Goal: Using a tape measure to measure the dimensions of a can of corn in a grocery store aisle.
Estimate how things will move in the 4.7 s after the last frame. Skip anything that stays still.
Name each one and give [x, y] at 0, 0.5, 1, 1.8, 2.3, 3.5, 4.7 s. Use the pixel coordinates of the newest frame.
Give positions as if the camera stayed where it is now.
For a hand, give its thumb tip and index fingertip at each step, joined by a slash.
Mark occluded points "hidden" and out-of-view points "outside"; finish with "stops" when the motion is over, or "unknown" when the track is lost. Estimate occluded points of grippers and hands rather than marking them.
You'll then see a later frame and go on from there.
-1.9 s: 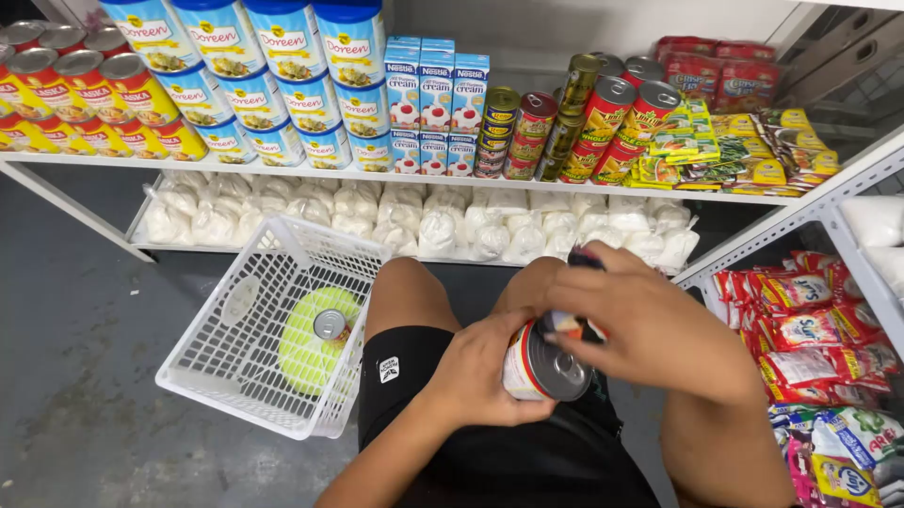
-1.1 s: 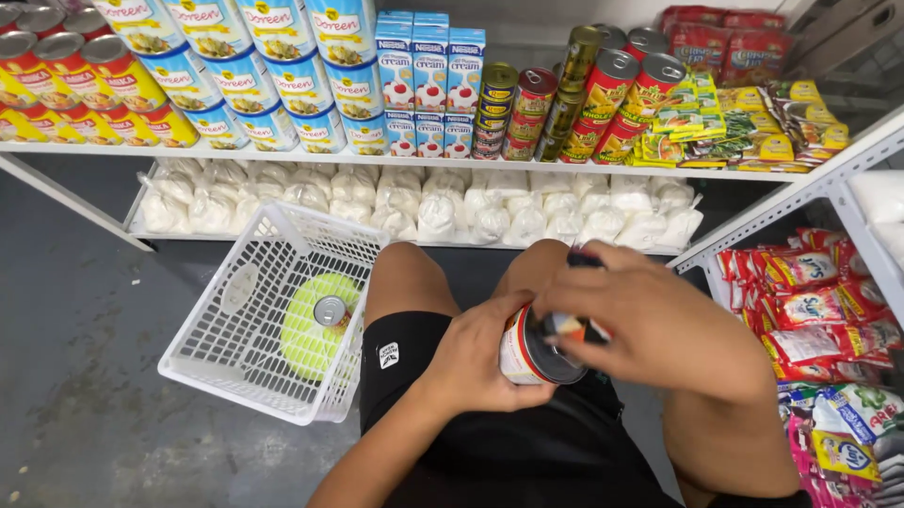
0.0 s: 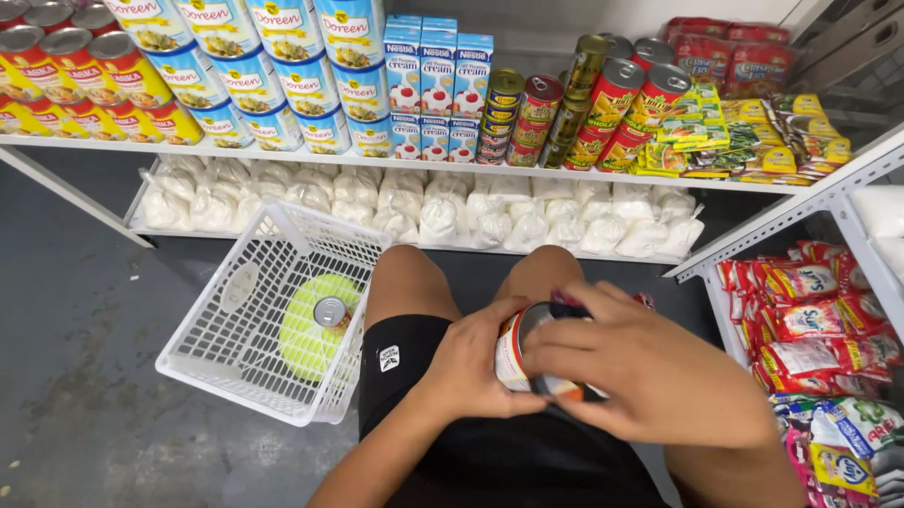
red can of whole corn kernels: [527, 350] [525, 344] [540, 360] [531, 355] [519, 336] [521, 336] [484, 312]
black, orange and white patterned cloth: [568, 381] [588, 356] [583, 292] [563, 314] [581, 314] [581, 326] [552, 326]
left hand: [546, 395]/[525, 302] [546, 388]/[524, 298] [552, 405]/[540, 313] [552, 395]/[524, 306] [537, 378]/[505, 287] [535, 376]/[514, 290] [466, 301]/[479, 256]
right hand: [559, 406]/[533, 370] [584, 381]/[564, 356] [567, 314]/[566, 285] [542, 332]/[541, 295] [555, 326]/[554, 293] [576, 342]/[562, 315] [551, 320]/[565, 295]

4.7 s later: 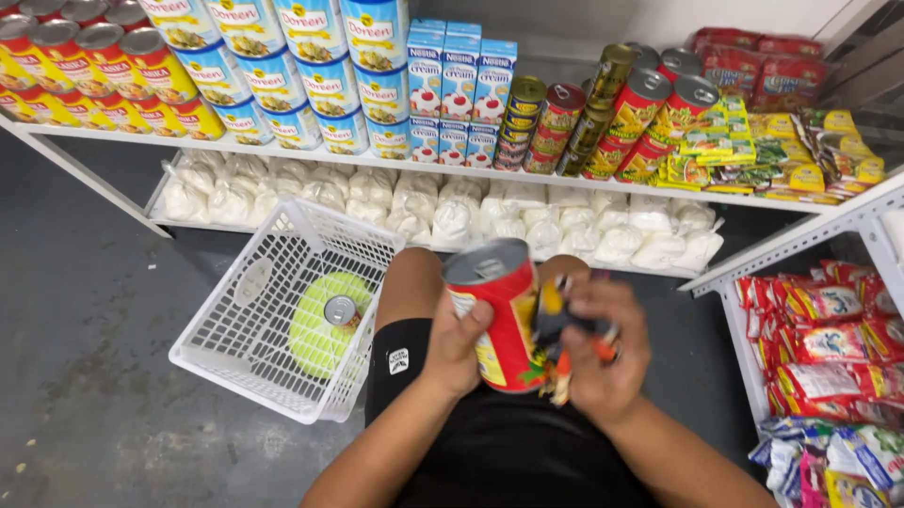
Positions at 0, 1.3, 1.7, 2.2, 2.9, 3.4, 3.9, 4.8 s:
red can of whole corn kernels: [499, 317] [503, 321] [492, 308] [499, 303] [491, 306] [489, 292] [473, 297] [491, 286]
black, orange and white patterned cloth: [568, 336] [573, 358] [557, 356] [568, 343] [556, 328] [541, 351] [534, 354] [555, 314]
left hand: [482, 306]/[495, 260] [460, 287]/[484, 248] [427, 267]/[506, 261] [492, 295]/[500, 253] [494, 293]/[508, 260] [468, 275]/[480, 236] [450, 288]/[483, 249] [513, 303]/[494, 255]
right hand: [567, 329]/[582, 305] [570, 351]/[580, 329] [552, 357]/[568, 334] [564, 343]/[579, 318] [553, 325]/[567, 298] [525, 363]/[541, 341] [517, 375]/[536, 352] [578, 267]/[559, 258]

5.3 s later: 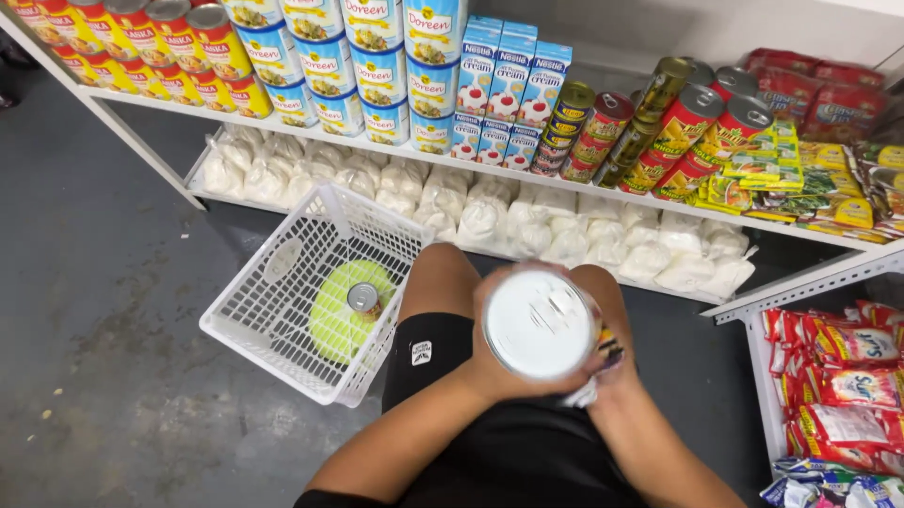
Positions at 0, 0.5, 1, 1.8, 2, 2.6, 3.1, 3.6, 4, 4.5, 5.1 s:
red can of whole corn kernels: [540, 327] [547, 311] [542, 311] [556, 316] [519, 282] [529, 310] [536, 313] [533, 291] [520, 275] [496, 273] [522, 311]
black, orange and white patterned cloth: [599, 364] [562, 400] [564, 397] [559, 394] [559, 369] [550, 390] [533, 398] [536, 393] [525, 389] [538, 382] [573, 358]
left hand: [597, 369]/[519, 274] [583, 358]/[531, 257] [576, 365]/[533, 256] [580, 367]/[539, 263] [556, 325]/[499, 233] [561, 360]/[517, 259] [564, 361]/[521, 263] [563, 337]/[506, 243] [560, 316]/[499, 232] [531, 290]/[483, 248] [567, 345]/[537, 278]
right hand: [594, 300]/[564, 293] [574, 318]/[539, 316] [572, 333]/[540, 336] [548, 324]/[524, 329] [548, 323]/[519, 332] [546, 326]/[525, 327] [538, 336]/[518, 333] [546, 333]/[519, 322] [538, 334]/[518, 318] [551, 337]/[535, 311] [585, 297]/[570, 284]

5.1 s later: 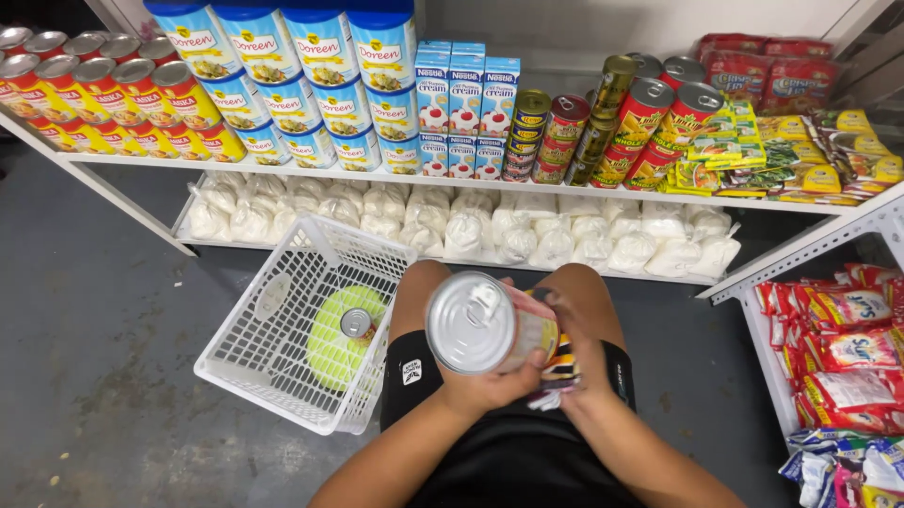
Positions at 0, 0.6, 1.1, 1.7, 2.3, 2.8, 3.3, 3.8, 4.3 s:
red can of whole corn kernels: [492, 326] [536, 339] [537, 353] [520, 345] [547, 369] [544, 367] [524, 365] [512, 362] [513, 359]
black, orange and white patterned cloth: [557, 364] [582, 322] [583, 346] [581, 374] [595, 342] [584, 352] [579, 379] [579, 393] [592, 387]
left hand: [540, 355]/[502, 292] [550, 366]/[527, 292] [548, 394]/[540, 302] [530, 384]/[528, 300] [544, 409]/[545, 320] [548, 410]/[543, 311] [535, 408]/[532, 312] [523, 410]/[519, 312] [518, 407]/[519, 312]
right hand: [560, 303]/[545, 291] [562, 309]/[572, 276] [564, 356]/[557, 327] [567, 391]/[559, 364] [571, 346]/[572, 317] [564, 354]/[560, 327] [552, 398]/[548, 372] [559, 416]/[550, 389] [571, 397]/[565, 380]

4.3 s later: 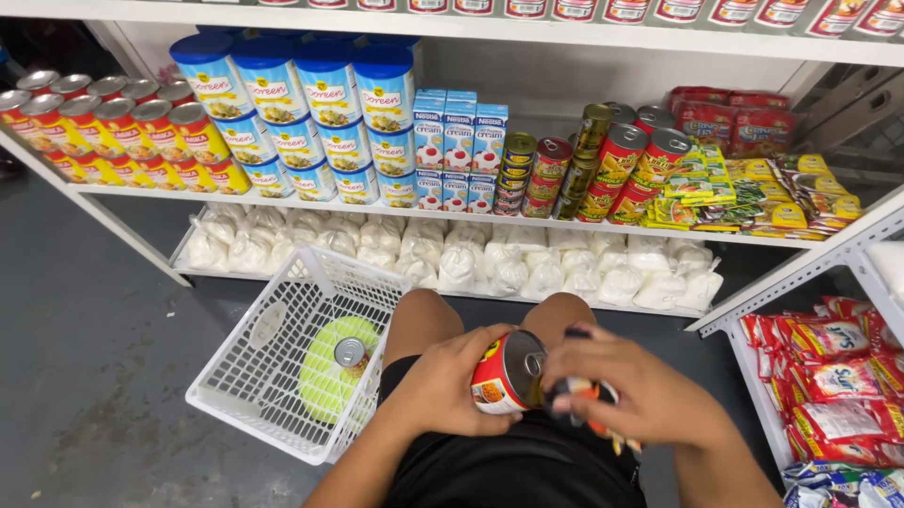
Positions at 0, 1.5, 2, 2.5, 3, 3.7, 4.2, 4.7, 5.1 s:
red can of whole corn kernels: [508, 374] [523, 382] [512, 368] [491, 353] [491, 335] [517, 362] [478, 338] [496, 388] [495, 371]
black, orange and white patterned cloth: [582, 397] [559, 354] [554, 369] [534, 385] [542, 375] [580, 339] [566, 370] [558, 356] [561, 374]
left hand: [513, 420]/[513, 329] [527, 422]/[523, 332] [532, 413]/[516, 321] [468, 348]/[507, 315] [481, 337]/[495, 294] [517, 372]/[532, 328] [473, 372]/[456, 287] [500, 433]/[473, 334] [544, 428]/[474, 315]
right hand: [563, 407]/[557, 390] [541, 358]/[534, 335] [528, 379]/[529, 353] [510, 408]/[529, 390] [526, 396]/[543, 378] [578, 340]/[594, 317] [591, 341]/[570, 316] [545, 345]/[517, 325] [541, 315]/[520, 308]

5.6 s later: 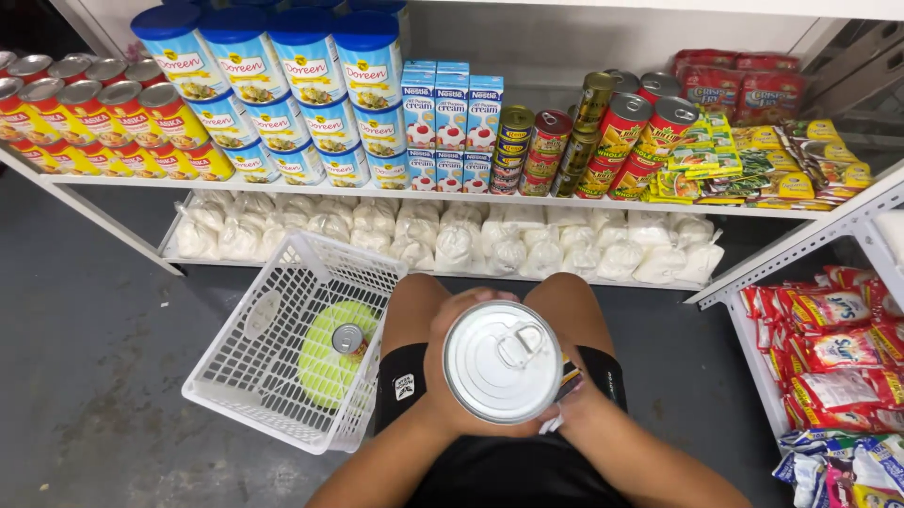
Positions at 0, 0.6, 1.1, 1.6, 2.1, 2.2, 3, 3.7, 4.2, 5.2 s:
red can of whole corn kernels: [503, 361] [517, 344] [517, 352] [530, 346] [532, 347] [526, 347] [543, 294] [597, 188] [672, 45] [651, 52]
black, orange and white patterned cloth: [566, 384] [576, 353] [580, 337] [586, 296] [581, 327] [577, 350] [610, 341] [656, 215] [701, 94] [694, 86]
left hand: [547, 419]/[477, 296] [541, 354]/[513, 292] [514, 337]/[505, 285] [505, 311]/[520, 305] [508, 285]/[536, 294] [505, 282]/[533, 295] [516, 245]/[555, 241] [589, 132]/[613, 146] [662, 56]/[647, 17] [650, 55]/[637, 29]
right hand: [549, 328]/[529, 319] [577, 350]/[602, 324] [588, 325]/[597, 301] [589, 279]/[587, 266] [589, 308]/[594, 293] [579, 334]/[587, 317] [582, 323]/[587, 277] [618, 216]/[606, 203] [664, 95]/[683, 66] [655, 81]/[675, 65]

